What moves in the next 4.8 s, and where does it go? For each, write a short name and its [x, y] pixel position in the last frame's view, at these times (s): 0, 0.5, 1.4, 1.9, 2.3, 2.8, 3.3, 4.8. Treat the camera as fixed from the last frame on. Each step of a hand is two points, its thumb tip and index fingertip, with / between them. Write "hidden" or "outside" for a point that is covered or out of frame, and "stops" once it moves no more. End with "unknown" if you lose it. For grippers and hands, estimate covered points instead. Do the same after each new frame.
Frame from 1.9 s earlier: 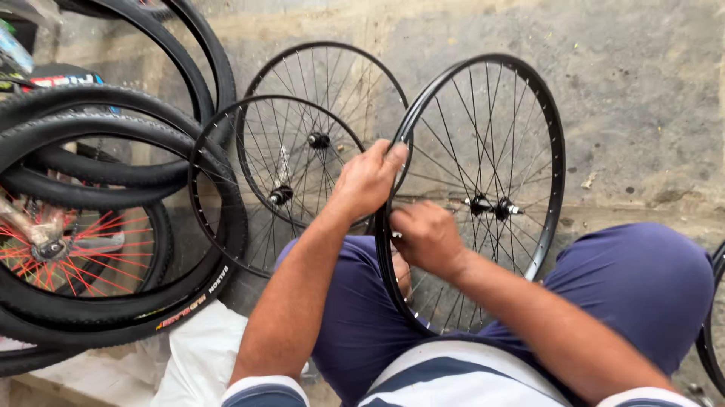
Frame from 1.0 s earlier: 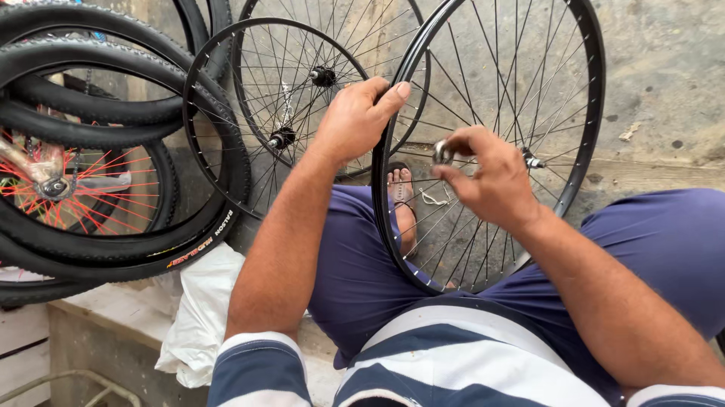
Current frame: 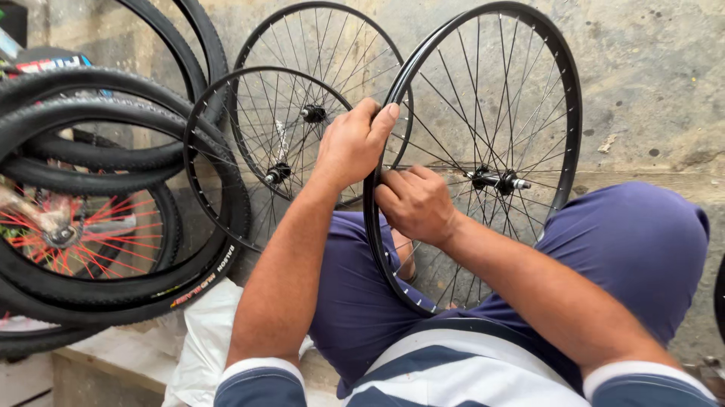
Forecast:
small round metal spoke wrench: [393, 194] [394, 199] [393, 231] [392, 248] [413, 220] [394, 236] [394, 228] [392, 235]
left hand: [393, 106]/[377, 123] [404, 118]/[385, 123] [404, 124]/[387, 134] [398, 118]/[380, 135] [390, 121]/[371, 130] [381, 120]/[368, 140] [387, 118]/[376, 133] [391, 112]/[377, 128]
right hand: [376, 194]/[383, 190] [388, 221]/[382, 200] [391, 213]/[394, 198] [402, 266]/[402, 252] [425, 242]/[423, 230] [396, 248]/[389, 227] [401, 240]/[386, 223] [396, 240]/[403, 232]

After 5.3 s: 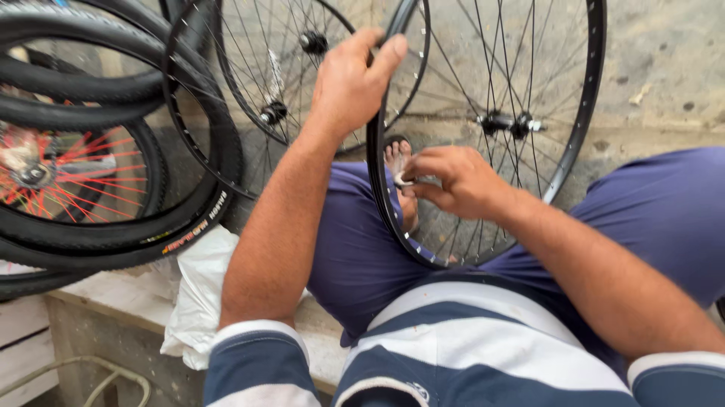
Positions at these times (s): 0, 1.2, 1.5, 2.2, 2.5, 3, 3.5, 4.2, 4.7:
small round metal spoke wrench: [404, 177] [399, 154] [397, 155] [394, 156] [398, 151] [396, 162] [417, 136] [401, 139] [400, 144]
left hand: [403, 40]/[386, 49] [413, 48]/[391, 61] [415, 47]/[389, 61] [410, 44]/[384, 65] [411, 41]/[386, 59] [422, 18]/[405, 11] [400, 81]/[380, 91] [405, 49]/[391, 67] [414, 66]/[385, 79]
right hand: [410, 192]/[409, 178] [402, 163]/[387, 142] [393, 166]/[395, 147] [390, 162]/[398, 145] [407, 179]/[404, 151] [391, 175]/[390, 141] [415, 156]/[421, 131] [398, 162]/[402, 139] [390, 156]/[398, 131]

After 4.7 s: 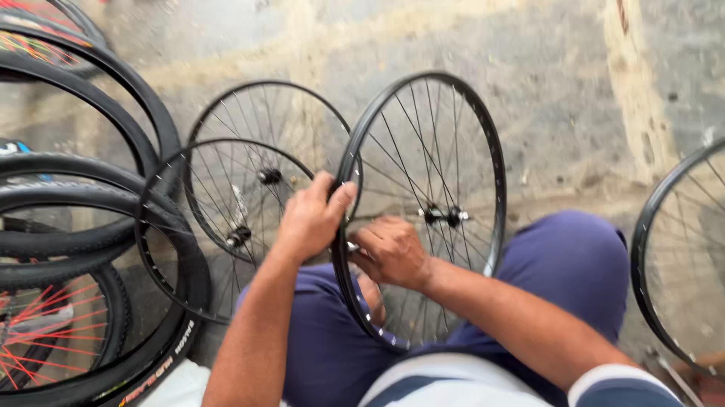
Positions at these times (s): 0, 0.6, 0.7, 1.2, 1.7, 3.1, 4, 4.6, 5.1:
black spoked bicycle wheel: [425, 213] [443, 195] [445, 197] [440, 201] [430, 204] [429, 210] [427, 209] [424, 204] [446, 141]
small round metal spoke wrench: [352, 246] [408, 244] [411, 245] [390, 228] [431, 177] [353, 238] [345, 243] [401, 166] outside
left hand: [351, 185]/[332, 197] [391, 169]/[392, 186] [398, 169]/[398, 182] [381, 164]/[378, 183] [379, 204]/[373, 153] [357, 165]/[343, 162] [349, 168]/[335, 166] [371, 175]/[362, 145] [389, 119]/[422, 103]
right hand: [345, 258]/[348, 236] [406, 251]/[385, 235] [415, 241]/[397, 229] [387, 229]/[379, 216] [430, 182]/[432, 168] [347, 245]/[350, 225] [344, 247]/[346, 233] [408, 177]/[408, 166] outside

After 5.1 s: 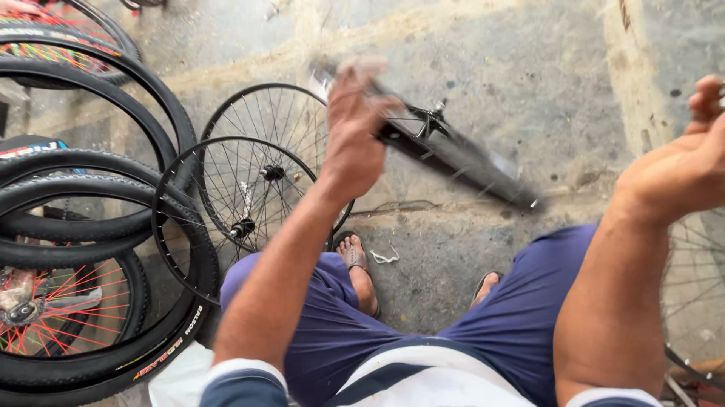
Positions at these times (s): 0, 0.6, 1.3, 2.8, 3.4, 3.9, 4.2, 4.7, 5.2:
black spoked bicycle wheel: [431, 138] [424, 152] [403, 192] [402, 205] stops
small round metal spoke wrench: [721, 97] [400, 170] [372, 194] [346, 250] [331, 252] [340, 246] [334, 247] stops
left hand: [378, 119]/[404, 102] [387, 208]/[369, 163] [385, 289]/[361, 261] [335, 160]/[326, 152] [319, 168]/[313, 164] [320, 165]/[314, 161] [321, 164]/[316, 162] stops
right hand: outside/[724, 85] [407, 178]/[408, 168] [375, 199]/[373, 187] [346, 266]/[343, 248] [333, 267]/[326, 243] [339, 253]/[334, 241] [336, 260]/[326, 234] [338, 264]/[335, 244] [346, 260]/[339, 245]

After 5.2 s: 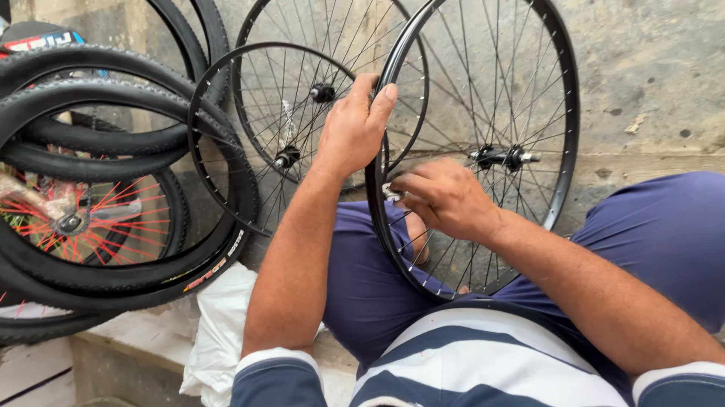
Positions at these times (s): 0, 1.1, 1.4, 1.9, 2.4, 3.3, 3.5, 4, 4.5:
black spoked bicycle wheel: [478, 149] [479, 152] [479, 151] [478, 148] [480, 148] [481, 151] [482, 150] [484, 146] [493, 142]
small round metal spoke wrench: [392, 192] [391, 194] [391, 193] [392, 191] [388, 200] [416, 189] [409, 186] [387, 192] [401, 202]
left hand: [392, 88]/[380, 82] [391, 89]/[380, 81] [391, 89]/[380, 79] [390, 90]/[379, 80] [393, 72]/[387, 68] [383, 125]/[373, 100] [384, 138]/[372, 114] [392, 91]/[372, 106] [403, 86]/[387, 103]
right hand: [403, 205]/[397, 187] [390, 195]/[383, 181] [391, 210]/[386, 184] [397, 218]/[395, 194] [387, 214]/[384, 185] [414, 208]/[417, 181] [411, 206]/[413, 186] [389, 205]/[384, 186] [401, 216]/[382, 191]

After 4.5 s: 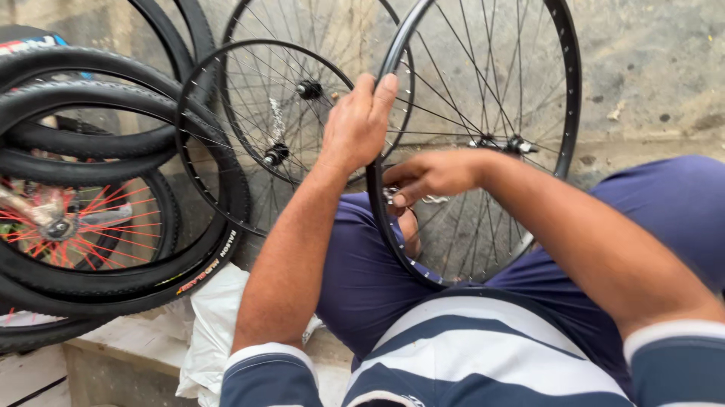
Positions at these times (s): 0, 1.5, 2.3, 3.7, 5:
small round metal spoke wrench: [391, 196] [394, 197] [404, 200] [390, 166] [398, 175]
left hand: [389, 80]/[374, 98] [396, 85]/[376, 107] [396, 77]/[378, 82] [392, 78]/[375, 100] [401, 88]/[374, 101]
right hand: [391, 209]/[372, 186] [403, 218]/[392, 192] [409, 208]/[404, 177] [386, 182]/[384, 162] [392, 188]/[382, 160]

